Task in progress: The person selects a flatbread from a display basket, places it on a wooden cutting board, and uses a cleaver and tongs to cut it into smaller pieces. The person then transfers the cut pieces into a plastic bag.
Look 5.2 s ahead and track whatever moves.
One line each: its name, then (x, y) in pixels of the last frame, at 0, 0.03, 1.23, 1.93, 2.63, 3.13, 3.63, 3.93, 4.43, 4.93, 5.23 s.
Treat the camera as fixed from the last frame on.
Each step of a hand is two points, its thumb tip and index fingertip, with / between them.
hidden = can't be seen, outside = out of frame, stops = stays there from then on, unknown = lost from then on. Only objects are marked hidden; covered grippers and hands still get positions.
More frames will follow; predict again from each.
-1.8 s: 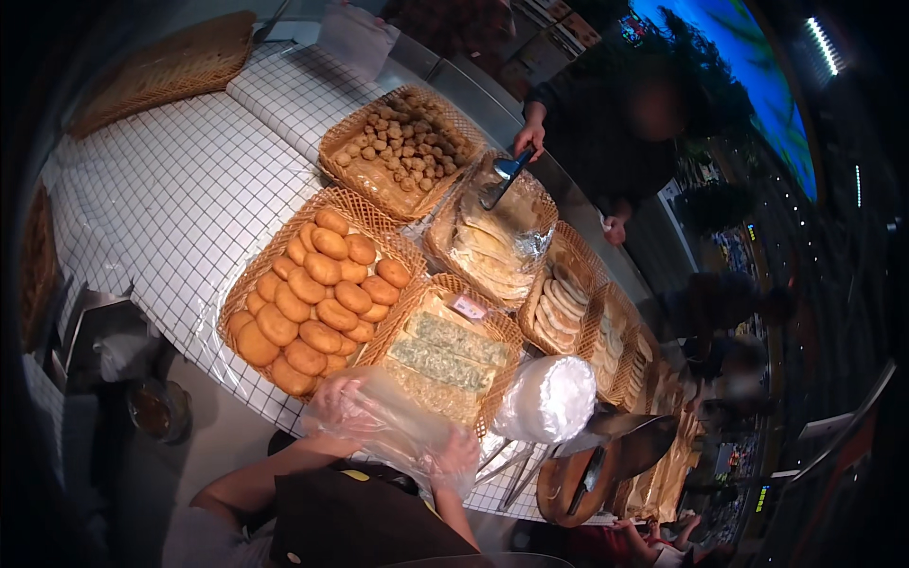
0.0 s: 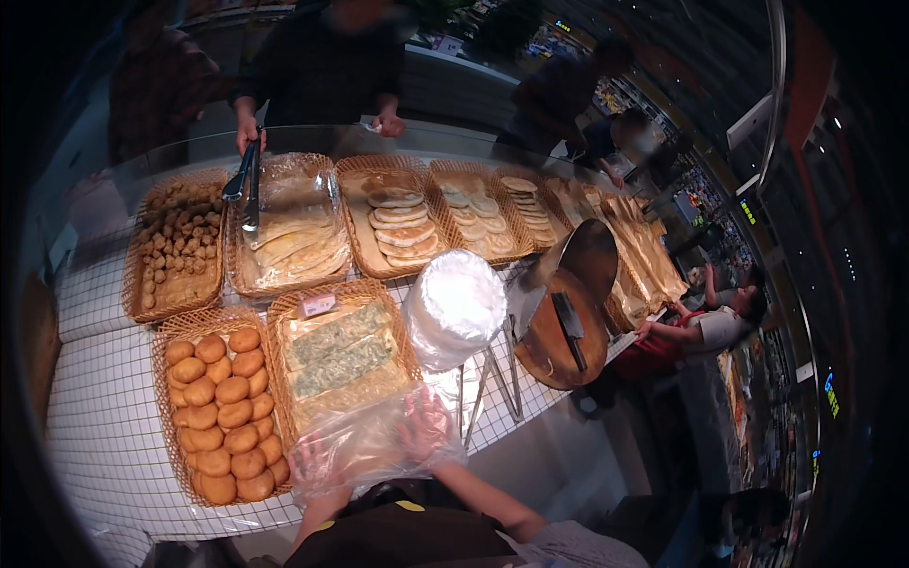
clear plastic bag: (372, 443) (373, 442) (369, 442) (371, 441) (368, 442) (356, 406) (357, 411) (360, 418) (367, 429) (380, 439) (371, 439)
left hand: (354, 491)/(352, 468) (354, 490)/(352, 468) (349, 482)/(346, 467) (347, 475)/(334, 448) (336, 450)/(323, 427) (320, 418)/(319, 414) (320, 428)/(318, 423) (325, 433)/(320, 427) (331, 449)/(328, 441) (324, 430)/(323, 405) (322, 424)/(324, 403)
right hand: (400, 426)/(411, 398) (400, 426)/(411, 398) (401, 428)/(410, 398) (401, 428)/(408, 403) (405, 421)/(410, 400) (391, 393)/(383, 369) (388, 390)/(383, 371) (388, 395)/(384, 372) (404, 407)/(399, 380) (422, 443)/(421, 422) (407, 454)/(402, 433)

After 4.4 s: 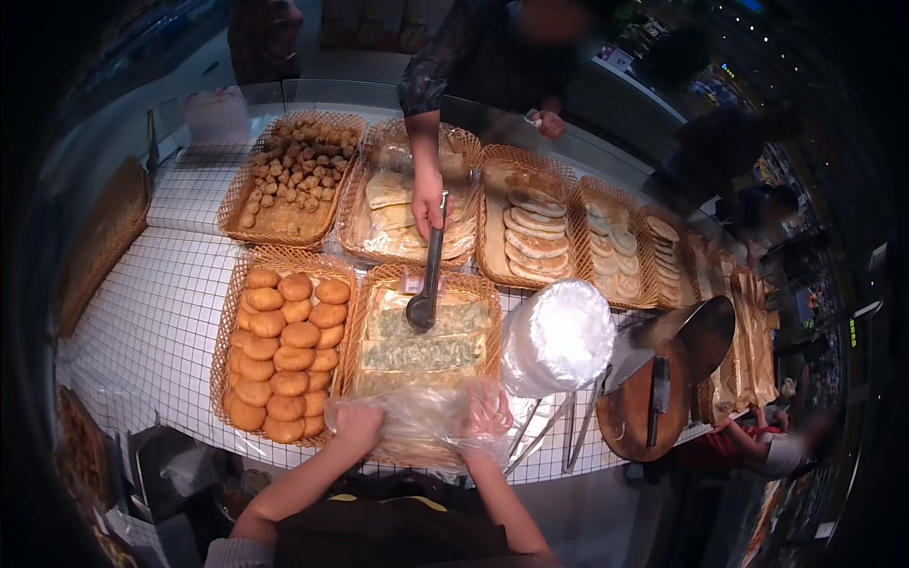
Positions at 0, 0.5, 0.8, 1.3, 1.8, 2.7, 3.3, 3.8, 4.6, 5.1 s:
clear plastic bag: (419, 422) (425, 441) (416, 438) (399, 428) (392, 411) (409, 425) (416, 430) (407, 444) (407, 446) (408, 455)
left hand: (374, 425)/(375, 415) (375, 410)/(384, 387) (374, 406)/(385, 387) (397, 417)/(422, 384) (384, 431)/(412, 404) (356, 403)/(357, 393) (358, 415)/(358, 409) (361, 426)/(363, 418) (357, 429)/(357, 423) (356, 440)/(359, 432)
right hand: (465, 416)/(472, 389) (464, 461)/(474, 441) (444, 463)/(450, 444) (409, 422)/(399, 419) (452, 376)/(430, 367) (479, 405)/(481, 394) (485, 410)/(483, 414) (467, 438)/(463, 441) (470, 436)/(475, 430) (475, 443)/(478, 440)

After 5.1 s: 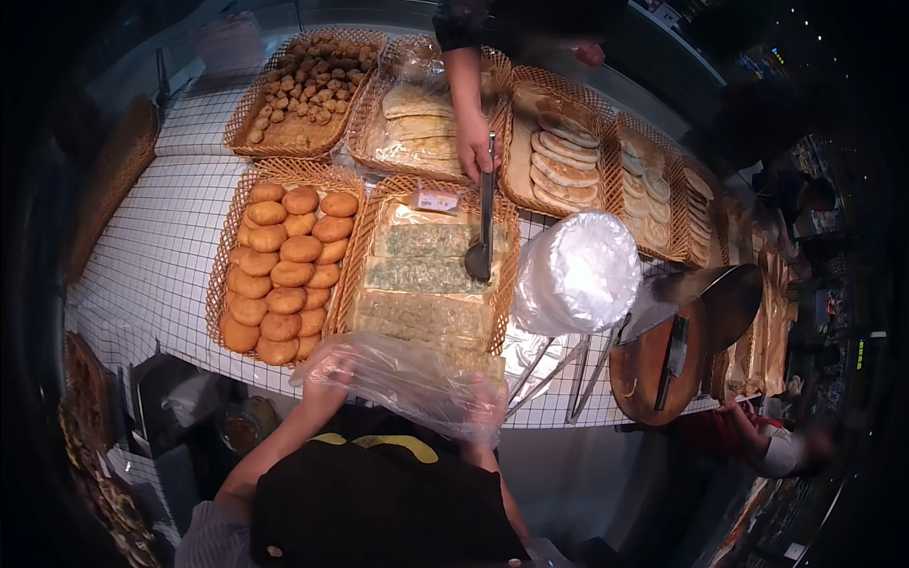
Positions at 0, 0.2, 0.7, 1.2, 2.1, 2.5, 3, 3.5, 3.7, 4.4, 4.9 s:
clear plastic bag: (405, 383) (406, 388) (412, 346) (428, 292) (430, 289) (433, 291) (430, 290) (432, 311) (426, 317) (445, 324) (543, 390)
green herb-filled flatbread: (428, 275) (428, 275) (428, 275) (428, 275) (433, 277) (436, 277) (438, 282) (435, 304) (430, 304) (450, 306) (545, 394)
left hand: (351, 363)/(354, 354) (353, 369)/(355, 359) (361, 318)/(363, 309) (385, 305)/(376, 260) (392, 291)/(390, 263) (397, 295)/(395, 266) (406, 304)/(416, 264) (414, 313)/(429, 281) (399, 308)/(411, 277) (391, 316)/(420, 285) (513, 365)/(515, 345)
right hand: (478, 378)/(482, 376) (478, 379)/(483, 376) (486, 341)/(495, 336) (465, 300)/(501, 272) (467, 290)/(471, 265) (467, 303)/(474, 276) (464, 304)/(463, 270) (460, 325)/(461, 298) (463, 322)/(458, 297) (518, 334)/(503, 295) (592, 389)/(585, 380)

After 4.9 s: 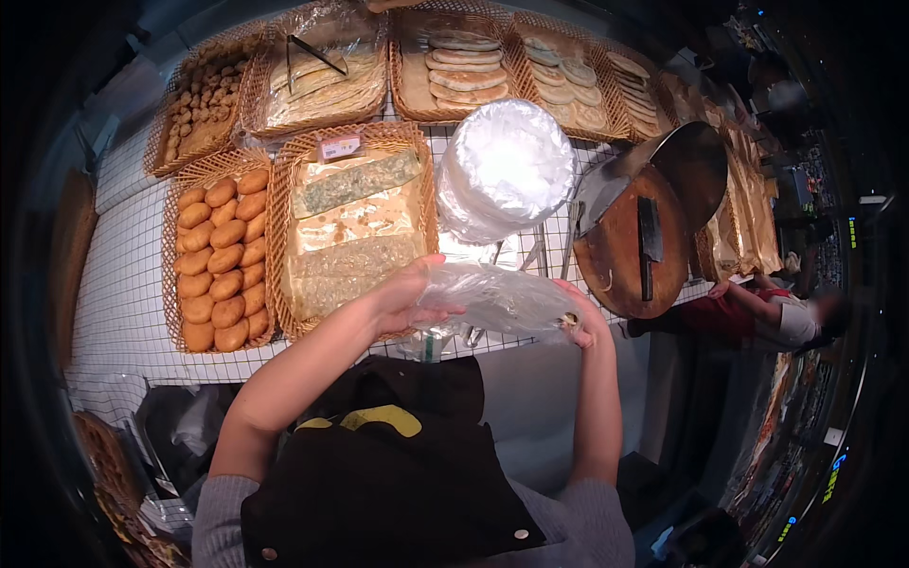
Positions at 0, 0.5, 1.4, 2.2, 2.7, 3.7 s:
clear plastic bag: (497, 301) (524, 289) (555, 254) (478, 287) (470, 276) (355, 134)
green herb-filled flatbread: (500, 304) (530, 292) (564, 271) (477, 306) (468, 284) hidden
left hand: (444, 279)/(446, 259) (487, 285)/(478, 284) (489, 209)/(491, 221) (418, 259)/(452, 233) (409, 277)/(431, 243) (185, 209)/(363, 125)
right hand: (556, 288)/(548, 281) (568, 301)/(575, 275) (613, 262)/(619, 257) (589, 228)/(586, 218) (548, 233)/(554, 212) outside

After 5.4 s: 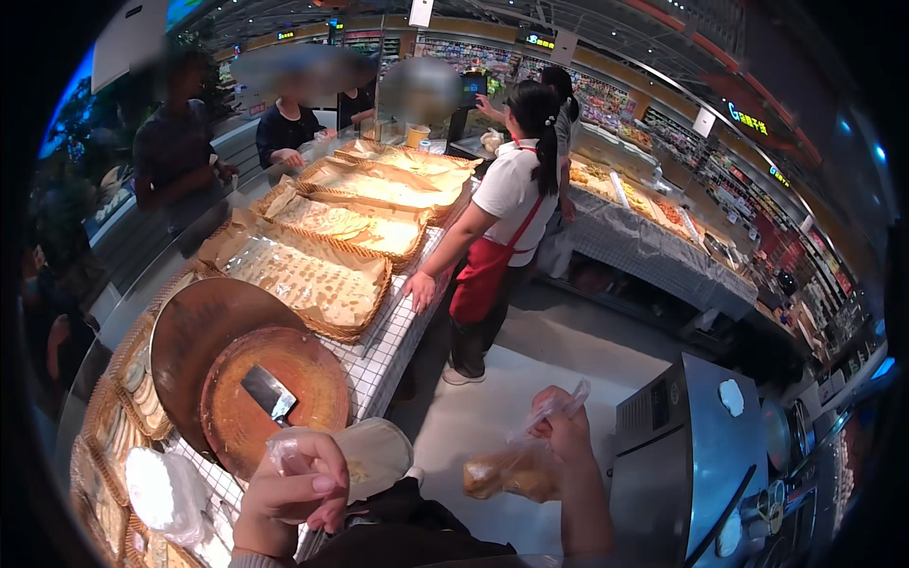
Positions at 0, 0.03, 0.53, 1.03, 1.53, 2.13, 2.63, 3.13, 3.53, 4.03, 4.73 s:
clear plastic bag: (366, 457) (381, 437) (482, 320) (556, 262) hidden hidden hidden hidden hidden hidden hidden
green herb-filled flatbread: (369, 463) (384, 443) hidden hidden hidden hidden hidden hidden hidden hidden hidden
bag of golden fried pastries: (514, 471) (519, 464) (557, 344) (594, 291) (584, 242) (560, 229) (544, 225) (544, 221) (537, 226) (531, 234) (528, 227)
left hand: (321, 479)/(332, 477) (349, 456)/(359, 456) (558, 341)/(560, 332) (577, 265)/(577, 270) (577, 226)/(577, 234) (567, 214)/(566, 221) (562, 208)/(565, 214) (545, 215)/(543, 215) (527, 221)/(528, 217) (527, 229)/(516, 230) (530, 211)/(527, 211)
right hand: (543, 397)/(539, 411) (553, 390)/(548, 404) (582, 328)/(578, 334) (589, 284)/(582, 285) (607, 233)/(601, 240) (582, 223)/(581, 231) (562, 222)/(561, 227) (560, 208)/(557, 215) (555, 209)/(552, 216) (546, 212)/(542, 216) (542, 210)/(538, 214)

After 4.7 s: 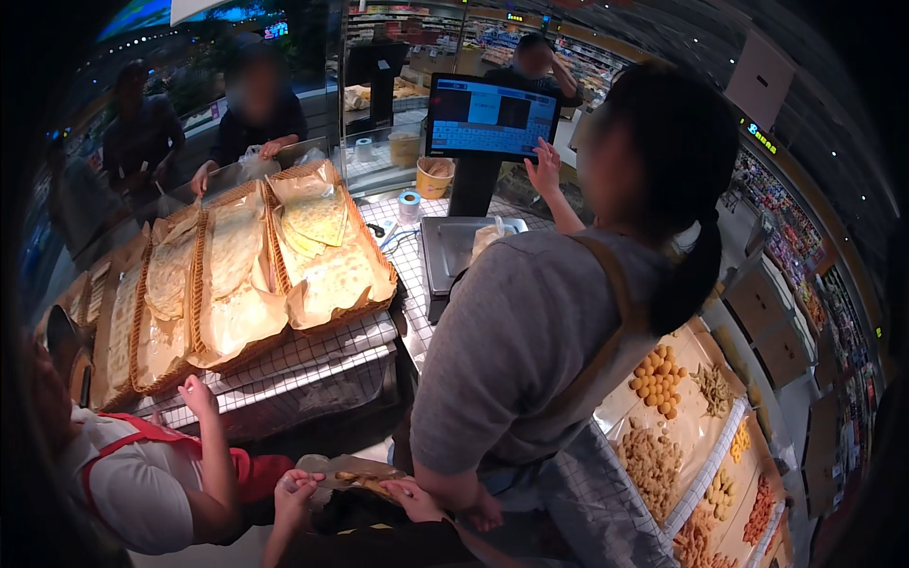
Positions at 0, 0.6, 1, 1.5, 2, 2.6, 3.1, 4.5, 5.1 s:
bag of golden fried pastries: (355, 480) (352, 489) (343, 478) (334, 465) (335, 462) (333, 464) (328, 466) (322, 467) (327, 460)
left hand: (314, 481)/(305, 476) (310, 491)/(303, 487) (305, 477)/(301, 474) (303, 462)/(300, 457) (307, 453)/(305, 448) (306, 458)/(304, 453) (301, 464)/(298, 458) (299, 467)/(295, 461) (301, 457)/(298, 451)
right hand: (386, 487)/(379, 484) (381, 497)/(374, 493) (374, 488)/(369, 482) (360, 477)/(358, 471) (363, 473)/(361, 467) (360, 475)/(358, 468) (354, 473)/(352, 468) (352, 469)/(348, 459) (358, 467)/(354, 460)

